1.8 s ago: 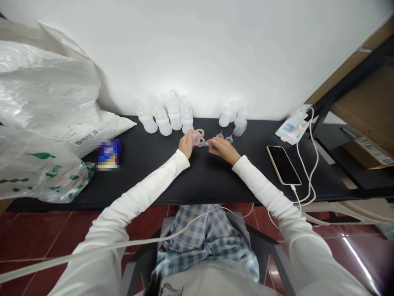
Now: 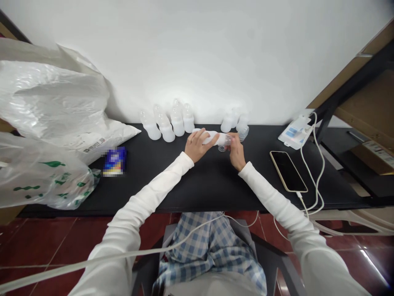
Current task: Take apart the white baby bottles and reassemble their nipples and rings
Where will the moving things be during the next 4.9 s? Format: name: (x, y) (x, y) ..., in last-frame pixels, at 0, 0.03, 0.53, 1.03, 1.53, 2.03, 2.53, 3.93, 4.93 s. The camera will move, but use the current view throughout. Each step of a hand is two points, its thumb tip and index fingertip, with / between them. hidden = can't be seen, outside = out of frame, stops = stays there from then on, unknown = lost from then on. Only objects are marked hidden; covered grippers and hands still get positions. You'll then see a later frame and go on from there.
white baby bottle: (209, 137) (209, 137) (204, 143) (192, 142) (215, 122) (223, 120) stops
white screw ring: (223, 140) (223, 140) (218, 142) (237, 136) (256, 130) (254, 129) (233, 139) (207, 151) (205, 141)
clear silicone nipple: hidden hidden hidden hidden hidden hidden hidden (213, 152) (213, 141)
clear bottle cap: (229, 141) (229, 141) (227, 144) (244, 138) (261, 131) (261, 130) (240, 139) hidden hidden
left hand: (208, 140)/(215, 134) (210, 141)/(217, 136) (209, 149)/(210, 135) (198, 132)/(202, 147) (218, 125)/(211, 115) (225, 125)/(220, 115) (235, 146)/(229, 147) (208, 141)/(202, 147) (204, 144)/(201, 144)
right hand: (234, 137)/(226, 136) (234, 136)/(227, 138) (221, 147)/(222, 143) unknown

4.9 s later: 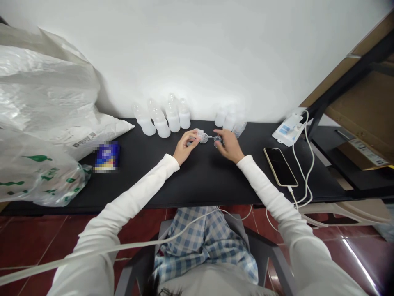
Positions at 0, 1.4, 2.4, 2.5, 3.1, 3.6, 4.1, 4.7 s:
white baby bottle: (160, 122) (160, 122) (167, 121) (180, 128) (199, 148) (182, 133) (185, 129) (200, 142)
white screw ring: (201, 136) (185, 136) stops
white screw ring: (155, 110) (155, 110) (169, 110) (188, 123) (213, 146) (197, 129) (182, 114) (214, 142)
clear silicone nipple: (209, 136) (224, 134) hidden hidden hidden hidden (223, 135) (223, 135)
clear silicone nipple: hidden hidden hidden hidden hidden (204, 127) (182, 106) (219, 143)
clear bottle cap: (152, 104) (152, 104) (170, 104) (193, 121) (219, 145) (223, 138) (248, 136) (243, 140)
left hand: (200, 139)/(197, 140) (187, 140)/(181, 137) (173, 134)/(162, 123) (179, 136)/(174, 125) (200, 154)/(197, 143) (171, 121)/(176, 132) (187, 134)/(185, 129) (194, 144)/(201, 139)
right hand: (217, 141)/(215, 132) (226, 133)/(223, 132) (212, 138)/(209, 132) (213, 138)/(210, 130) (221, 131)/(213, 143) (217, 140)/(218, 137) (240, 133)/(248, 130) (211, 147)/(211, 136)

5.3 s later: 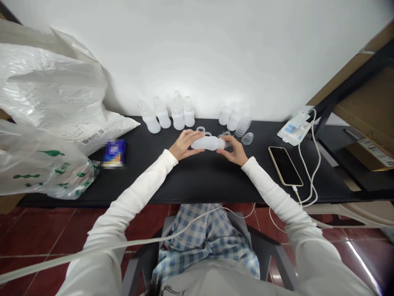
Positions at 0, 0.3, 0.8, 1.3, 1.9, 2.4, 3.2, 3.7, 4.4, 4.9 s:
white baby bottle: (205, 144) (201, 148) (201, 145) (201, 121) (222, 121) stops
white screw ring: (221, 144) (216, 149) (217, 145) (236, 126) (243, 133) (236, 136) (209, 137) (208, 143) (199, 130) (197, 130)
clear silicone nipple: (227, 145) (226, 145) (223, 146) (241, 131) (249, 135) (242, 136) (214, 138) (213, 144) (214, 157) (223, 158)
left hand: (203, 151)/(204, 137) (195, 138)/(200, 142) (197, 139)/(200, 138) (206, 125)/(200, 122) (219, 130)/(216, 118) (204, 136)/(205, 133) (209, 133)/(206, 141) (209, 132)/(201, 143) (196, 122)/(194, 132) (195, 123)/(192, 132)
right hand: (217, 151)/(218, 140) (216, 154)/(213, 150) (216, 151)/(215, 140) (232, 134)/(238, 125) (241, 130)/(246, 130) (233, 133)/(236, 133) (213, 137)/(215, 137) (213, 146)/(208, 147) (221, 146)/(221, 145) (218, 160)/(220, 156)

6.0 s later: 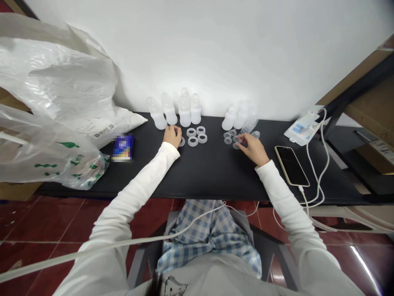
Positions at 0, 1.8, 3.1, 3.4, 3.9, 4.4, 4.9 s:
white baby bottle: (158, 115) (189, 126) (229, 118) stops
white screw ring: (153, 105) hidden (242, 131) (225, 137) (202, 133) (205, 128) (209, 129)
clear silicone nipple: hidden hidden hidden hidden (208, 133) (212, 125) (216, 128)
clear bottle cap: (151, 101) hidden (251, 131) (234, 137) (243, 133) (266, 130) (256, 132)
left hand: (178, 129)/(179, 131) (175, 111)/(183, 122) (225, 128)/(227, 130) (224, 135)/(219, 142) (202, 122)/(199, 133) (204, 126)/(203, 131) (210, 130)/(207, 132)

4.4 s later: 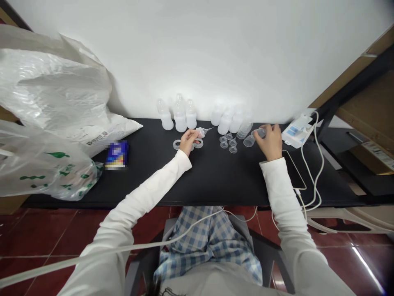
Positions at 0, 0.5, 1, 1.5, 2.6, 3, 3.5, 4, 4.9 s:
white baby bottle: (166, 116) (166, 116) (166, 116) (166, 116) (164, 116) (160, 109) (211, 146) (209, 148) (205, 143)
white screw ring: (200, 132) (204, 133) (210, 138) (208, 143) (178, 136) stops
white screw ring with nipple: (162, 107) (162, 107) (162, 107) (162, 107) (161, 106) (161, 97) (225, 146) (225, 148) (220, 148)
clear silicone nipple: (207, 130) (211, 133) (215, 138) (215, 143) (238, 143) hidden hidden hidden hidden
clear bottle cap: (260, 133) (251, 136) stops
clear bottle cap: (161, 103) (161, 103) (161, 103) (161, 103) (160, 102) (161, 90) (231, 147) (231, 148) (226, 151)
left hand: (199, 131)/(198, 135) (205, 135)/(202, 137) (211, 140)/(206, 133) (210, 135)/(205, 140) (171, 127)/(158, 116) (167, 123)/(155, 114) (204, 150)/(209, 144) (203, 150)/(203, 144) (204, 131)/(202, 140)
right hand: (252, 131)/(257, 129) (248, 129)/(257, 125) (213, 138)/(215, 142) (212, 144)/(216, 147) (240, 132)/(239, 136) (225, 131)/(222, 133) (227, 130)/(222, 143) (230, 135)/(220, 145) (218, 147)/(218, 139)

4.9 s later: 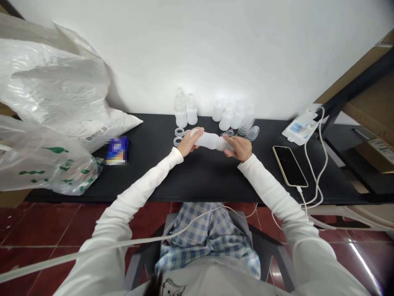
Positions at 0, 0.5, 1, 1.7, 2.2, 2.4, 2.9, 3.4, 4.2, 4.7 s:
white baby bottle: (207, 140) (201, 139) (198, 136) (203, 137) (192, 119) (194, 117) (197, 123) (210, 137) (203, 143) (205, 141)
white screw ring with nipple: (222, 145) (216, 142) (212, 141) (218, 140) (203, 111) (193, 102) (206, 113) (223, 137) stops
clear bottle cap: (228, 147) (223, 144) (220, 144) (227, 142) (244, 129) (268, 124) (255, 128) stops
right hand: (220, 144)/(219, 135) (216, 149)/(210, 141) (215, 149)/(212, 146) (216, 145)/(218, 135) (235, 131)/(240, 123) (257, 120)/(265, 113) (247, 125)/(255, 124) (223, 138)/(222, 134) (218, 147)/(220, 139) (219, 145)/(218, 134)

